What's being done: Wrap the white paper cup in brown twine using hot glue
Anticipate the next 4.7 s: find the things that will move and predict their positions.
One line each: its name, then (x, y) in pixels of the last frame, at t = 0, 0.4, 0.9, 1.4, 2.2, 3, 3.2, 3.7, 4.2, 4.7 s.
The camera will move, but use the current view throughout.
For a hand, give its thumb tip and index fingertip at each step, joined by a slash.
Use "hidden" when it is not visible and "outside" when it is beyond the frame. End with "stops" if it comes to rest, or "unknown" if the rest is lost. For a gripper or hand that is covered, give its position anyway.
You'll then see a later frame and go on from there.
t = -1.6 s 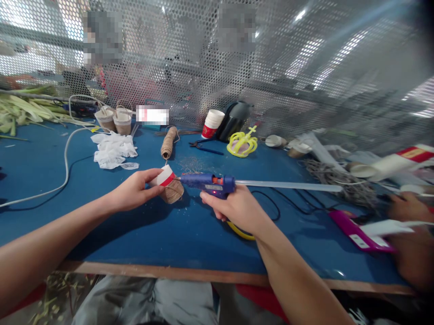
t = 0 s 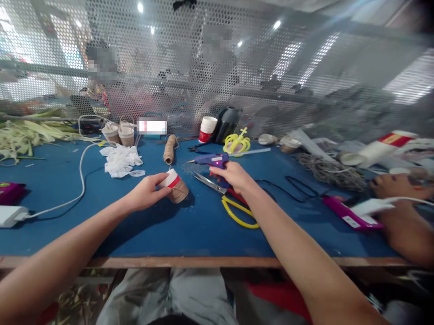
twine-wrapped red and white paper cup: (176, 187) (176, 187) (170, 176) (177, 192) (179, 194) (178, 189) (177, 189) (177, 189) (175, 193) (177, 203)
brown twine strand: (170, 167) (170, 167) (177, 172) (185, 178) (187, 181) (171, 169) (171, 169) (171, 169) (175, 173) (181, 181)
left hand: (173, 188)/(176, 184) (173, 188)/(175, 184) (166, 178)/(170, 171) (175, 191)/(179, 184) (174, 193)/(180, 185) (173, 184)/(179, 182) (173, 186)/(177, 185) (174, 193)/(174, 193) (181, 198)/(176, 195) (180, 207)/(177, 204)
right hand: (209, 169)/(211, 172) (208, 165)/(213, 173) (174, 186)/(175, 182) (189, 179)/(191, 183) (189, 181)/(189, 185) (178, 196)/(182, 176) (179, 195)/(182, 175) (176, 198)/(182, 175) (172, 207)/(176, 176) (185, 190)/(184, 196)

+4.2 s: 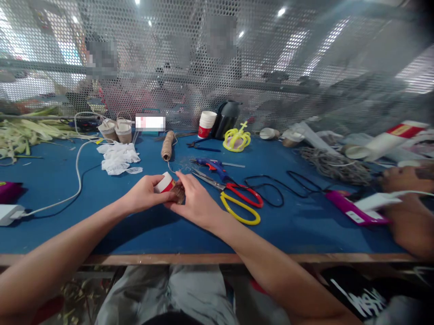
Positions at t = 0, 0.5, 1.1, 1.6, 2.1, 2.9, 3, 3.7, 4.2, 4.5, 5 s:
twine-wrapped red and white paper cup: (172, 190) (174, 200) (173, 199) (173, 190) (171, 190) (172, 200) (171, 200) (179, 198) (196, 254) (199, 244) (175, 178)
brown twine strand: (172, 170) (177, 177) (175, 176) (172, 171) (172, 172) (174, 176) (173, 175) (173, 173) (183, 187) (167, 172) (164, 161)
left hand: (177, 195)/(173, 191) (176, 204)/(174, 201) (176, 201)/(173, 198) (173, 185)/(174, 190) (175, 193)/(172, 191) (175, 191)/(172, 196) (173, 192)/(172, 197) (179, 197)/(180, 199) (190, 246)/(196, 251) (183, 239)/(195, 245) (172, 179)/(174, 181)
right hand: (168, 204)/(172, 172) (181, 187)/(180, 192) (180, 188)/(181, 190) (170, 205)/(172, 181) (169, 205)/(170, 182) (180, 188)/(177, 191) (179, 187)/(176, 191) (188, 169)/(178, 173) (182, 168)/(171, 183) (172, 176)/(162, 186) (216, 166)/(218, 169)

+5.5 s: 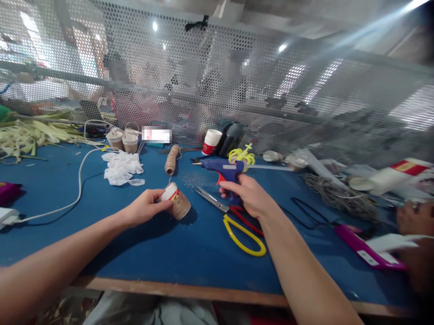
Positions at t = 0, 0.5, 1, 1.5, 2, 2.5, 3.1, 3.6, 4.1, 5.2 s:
blue hot glue gun: (224, 169) (210, 195) (208, 198) (208, 199) (208, 201) (209, 200) (212, 198) (208, 202) (212, 199) (207, 206)
left hand: (176, 204)/(176, 205) (175, 199)/(176, 201) (175, 200)/(176, 200) (175, 199)/(176, 198) (174, 200)/(177, 197) (175, 201)/(179, 197) (173, 202)/(178, 197) (172, 202)/(179, 195) (172, 202)/(178, 194) (171, 203)/(178, 191)
right hand: (218, 182)/(218, 180) (204, 204)/(215, 217) (205, 206)/(208, 216) (206, 206)/(205, 215) (205, 207)/(207, 217) (207, 207)/(207, 215) (209, 204)/(206, 210) (207, 207)/(208, 217) (209, 205)/(210, 213) (205, 211)/(205, 217)

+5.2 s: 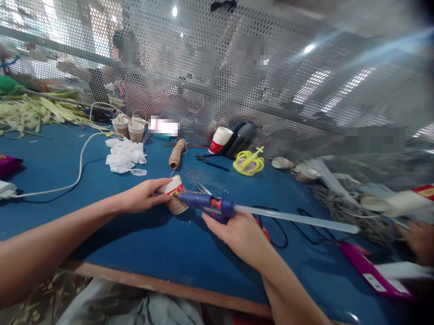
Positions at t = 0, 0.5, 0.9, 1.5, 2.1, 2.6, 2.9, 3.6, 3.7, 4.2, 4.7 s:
blue hot glue gun: (211, 205) (220, 194) (221, 196) (219, 199) (220, 194) (213, 201) (212, 202) (220, 192) (221, 189) (218, 181) (216, 178)
right hand: (207, 210)/(207, 216) (212, 203)/(226, 221) (211, 205)/(230, 226) (211, 208)/(223, 224) (211, 202)/(225, 221) (208, 210)/(218, 227) (207, 211)/(216, 226) (210, 202)/(216, 213) (212, 197)/(216, 206) (217, 177)/(218, 187) (176, 182)/(183, 190)

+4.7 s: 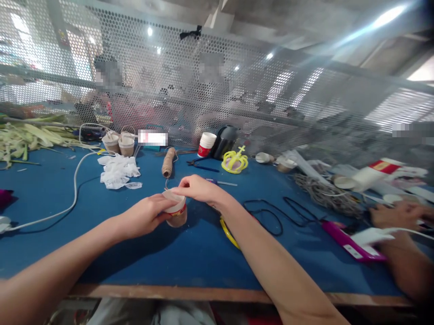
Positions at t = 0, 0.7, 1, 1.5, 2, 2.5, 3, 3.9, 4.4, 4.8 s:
twine-wrapped red and white paper cup: (176, 209) (180, 208) (181, 211) (181, 212) (178, 207) (181, 211) (182, 212) (174, 194) (172, 198) (173, 199)
brown twine strand: (167, 184) (195, 191) (200, 196) (197, 196) (198, 195) (195, 194) (192, 186) (182, 181) stops
left hand: (170, 214)/(180, 208) (173, 210)/(178, 206) (175, 210)/(179, 207) (176, 211)/(179, 208) (173, 207)/(175, 205) (174, 212)/(180, 206) (174, 212)/(180, 206) (170, 195)/(172, 195) (169, 200)/(172, 198) (169, 202)/(174, 199)
right hand: (170, 190)/(178, 197) (192, 179)/(199, 188) (201, 182)/(207, 192) (197, 183)/(202, 194) (199, 182)/(204, 195) (194, 185)/(200, 196) (188, 187)/(193, 199) (178, 200)/(178, 190) (175, 205)/(177, 193) (175, 207)/(177, 194)

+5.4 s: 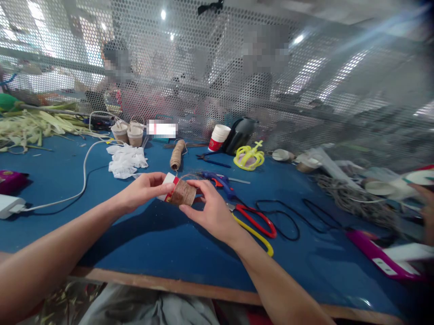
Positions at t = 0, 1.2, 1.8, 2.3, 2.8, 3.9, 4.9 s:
twine-wrapped red and white paper cup: (180, 190) (183, 211) (189, 201) (182, 205) (180, 203) (198, 214) (181, 193)
brown twine strand: (186, 176) (182, 187) (177, 177) (194, 186) (187, 181) (173, 182) (174, 173)
left hand: (176, 184)/(175, 186) (184, 223)/(183, 213) (161, 166)/(162, 170) (164, 168)/(161, 182) (185, 208)/(184, 208) (187, 217)/(190, 221) (179, 197)/(180, 198)
right hand: (182, 206)/(184, 184) (188, 191)/(188, 196) (196, 182)/(197, 191) (194, 188)/(193, 193) (187, 192)/(188, 198) (179, 190)/(183, 191) (214, 192)/(213, 195)

